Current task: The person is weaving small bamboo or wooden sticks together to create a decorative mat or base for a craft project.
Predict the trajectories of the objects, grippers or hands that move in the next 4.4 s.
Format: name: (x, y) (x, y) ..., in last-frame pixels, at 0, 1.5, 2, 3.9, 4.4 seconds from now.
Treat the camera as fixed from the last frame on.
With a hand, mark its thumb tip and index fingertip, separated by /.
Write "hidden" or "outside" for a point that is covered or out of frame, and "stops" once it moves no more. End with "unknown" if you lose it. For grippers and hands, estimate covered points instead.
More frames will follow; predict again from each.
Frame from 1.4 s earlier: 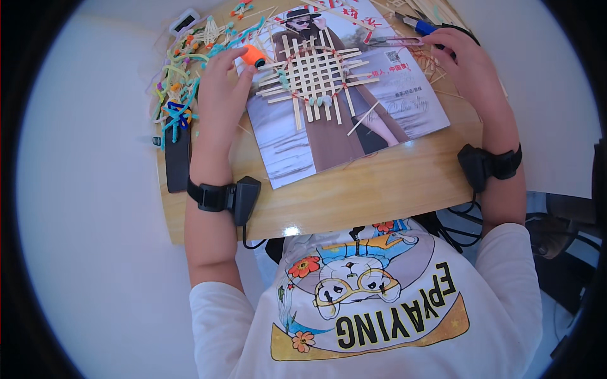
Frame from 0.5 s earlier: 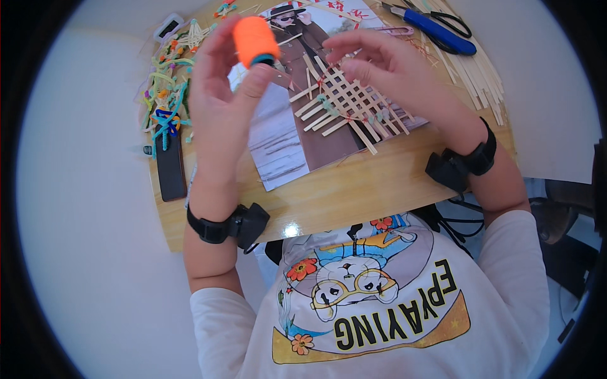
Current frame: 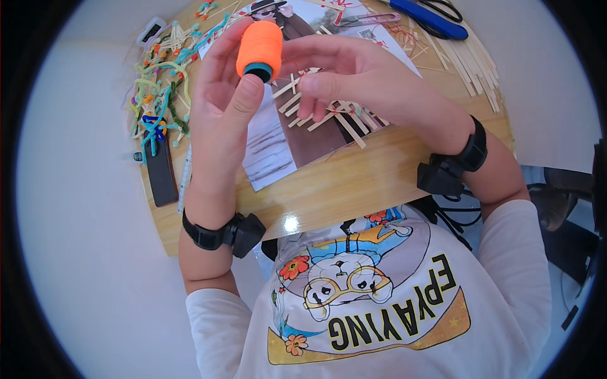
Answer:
orange thread spool: (260, 51) (247, 49) (254, 51) (202, 70) (163, 81)
left hand: (252, 71)/(242, 23) (208, 68)/(253, 27) (210, 57)/(267, 29) (195, 57)/(207, 47) (177, 69)/(171, 64)
right hand: (303, 78)/(276, 61) (300, 96)/(280, 78) (308, 68)/(298, 83) outside outside

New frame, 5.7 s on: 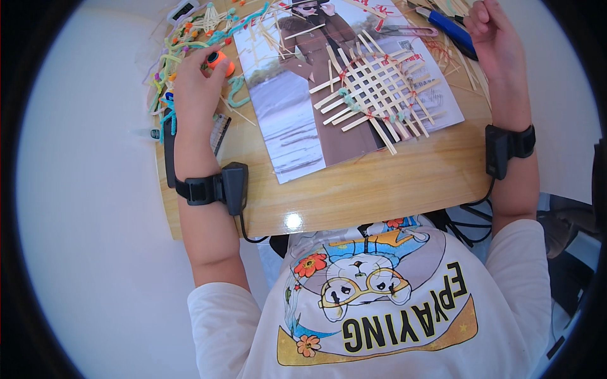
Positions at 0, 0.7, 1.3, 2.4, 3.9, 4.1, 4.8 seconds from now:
orange thread spool: (220, 63) (226, 68) (226, 68) (226, 68) (226, 68) (226, 68) (220, 80)
left hand: (225, 61)/(215, 47) (221, 42)/(204, 43) (353, 92)/(347, 57) (251, 50)/(253, 46) (308, 96)/(313, 93) (310, 98)/(315, 94) (228, 79)/(228, 64)
right hand: outside outside (430, 48)/(412, 53) (490, 11)/(468, 16) (362, 105)/(340, 66) (341, 118)/(322, 95) (414, 35)/(397, 35)

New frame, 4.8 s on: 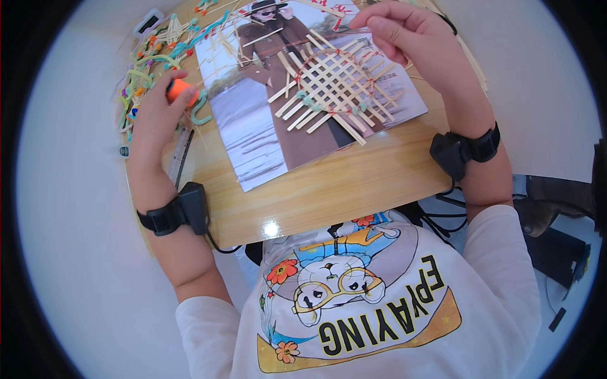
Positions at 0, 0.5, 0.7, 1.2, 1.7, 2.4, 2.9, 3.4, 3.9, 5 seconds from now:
orange thread spool: (182, 93) (144, 80) (145, 80) (174, 73) (188, 67) (190, 68) (189, 68) (191, 66) (206, 69) (165, 83)
pink thread snips: (370, 28) (370, 28) (370, 28) (370, 28) (370, 26) (371, 33) (387, 10) (305, 54) (253, 93) (281, 57)
left hand: (190, 91)/(190, 76) (140, 64)/(156, 58) (135, 62)/(155, 55) (167, 49)/(183, 47) (176, 47)/(197, 43) (180, 49)/(200, 45) (180, 50)/(199, 45) (183, 43)/(205, 38) (195, 46)/(219, 36) (178, 76)/(161, 66)
right hand: (370, 30)/(353, 32) outside (402, 13)/(385, 13) (393, 19)/(386, 9) (380, 31)/(369, 18) (378, 38)/(377, 24) (396, 16)/(393, 9) (340, 53)/(320, 43) (275, 97)/(268, 77) (306, 58)/(294, 45)

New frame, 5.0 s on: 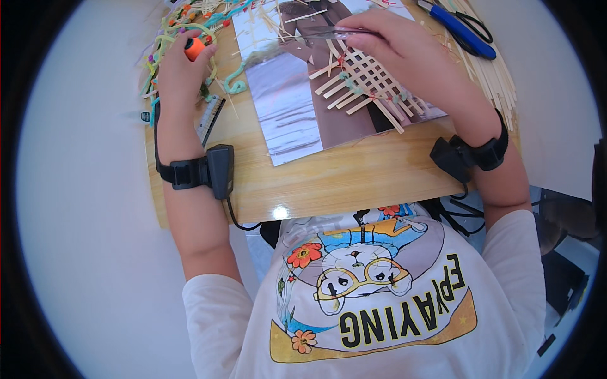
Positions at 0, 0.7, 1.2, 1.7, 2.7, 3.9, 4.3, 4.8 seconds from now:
pink thread snips: (330, 33) (396, 1) outside outside hidden (391, 3) stops
length of orange thread: hidden hidden hidden hidden (347, 51) (394, 44) (395, 36) (363, 57)
left hand: (212, 44)/(195, 33) (199, 45)/(185, 33) (212, 48)/(193, 26) (222, 27)/(210, 15) (298, 75)/(301, 65) (297, 58)/(296, 52) (343, 66)/(341, 35) (308, 65)/(310, 59)
right hand: (354, 39)/(341, 25) (411, 6)/(401, 3) outside (420, 6)/outside (404, 45)/(401, 36) (466, 32)/(462, 45) (421, 38)/(415, 41) (410, 56)/(413, 54)

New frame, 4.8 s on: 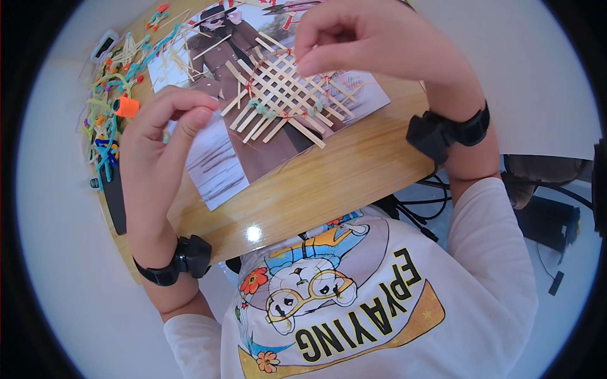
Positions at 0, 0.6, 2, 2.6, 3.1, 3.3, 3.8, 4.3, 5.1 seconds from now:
woven bamboo stick mat: (286, 87) (286, 87) (286, 87) (286, 87) (286, 87) (286, 87) (287, 83) (254, 56) (279, 60)
length of orange thread: (258, 85) (294, 13) (266, 91) (260, 66) (258, 73) (264, 58) (304, 44) (357, 15) hidden
left hand: (208, 111)/(210, 102) (141, 86)/(141, 83) (246, 118)/(249, 115) (230, 96)/(229, 93) (257, 93)/(249, 84) (259, 72)/(253, 58) (229, 92)/(247, 83) (237, 87)/(237, 82) (269, 115)/(273, 90)
right hand: (306, 70)/(313, 64) (448, 20)/(446, 21) (290, 67)/(286, 63) (296, 42)/(296, 39) (266, 56)/(249, 38) (262, 58)/(248, 53) (311, 39)/(305, 45) outside (294, 71)/(282, 81)

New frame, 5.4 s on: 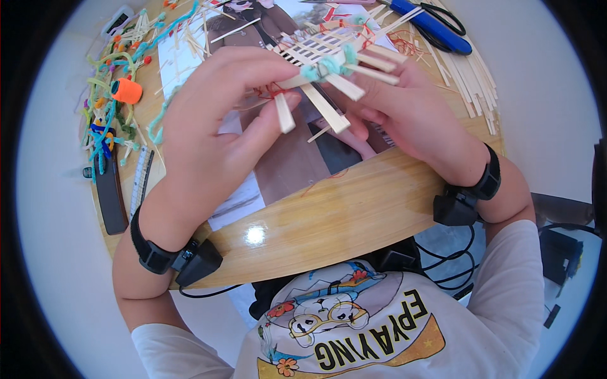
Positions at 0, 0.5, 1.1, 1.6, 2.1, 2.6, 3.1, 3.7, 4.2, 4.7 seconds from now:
woven bamboo stick mat: (318, 57) (289, 24) (302, 41) (315, 57) (322, 65) (307, 70) (291, 67) (279, 69) (274, 48) (254, 63)
length of orange thread: hidden (345, 73) (321, 35) (346, 61) (358, 69) (335, 78) (284, 62) (281, 70) (285, 64) (276, 81)
left hand: (276, 105)/(286, 70) (244, 52)/(241, 32) (274, 65)/(269, 27) (296, 97)/(290, 40) (263, 95)/(291, 39) (272, 88)/(278, 71) (226, 57)/(246, 51) (236, 83)/(229, 63) (224, 73)/(223, 54) (208, 108)/(209, 101)
right hand: (346, 78)/(328, 76) (380, 78)/(365, 60) (333, 45)/(331, 37) (346, 66)/(340, 57) (350, 68)/(342, 59) (329, 87)/(324, 75) (315, 75)/(309, 65) (319, 85)/(315, 81) (304, 67)/(297, 67) (297, 78)/(302, 67)

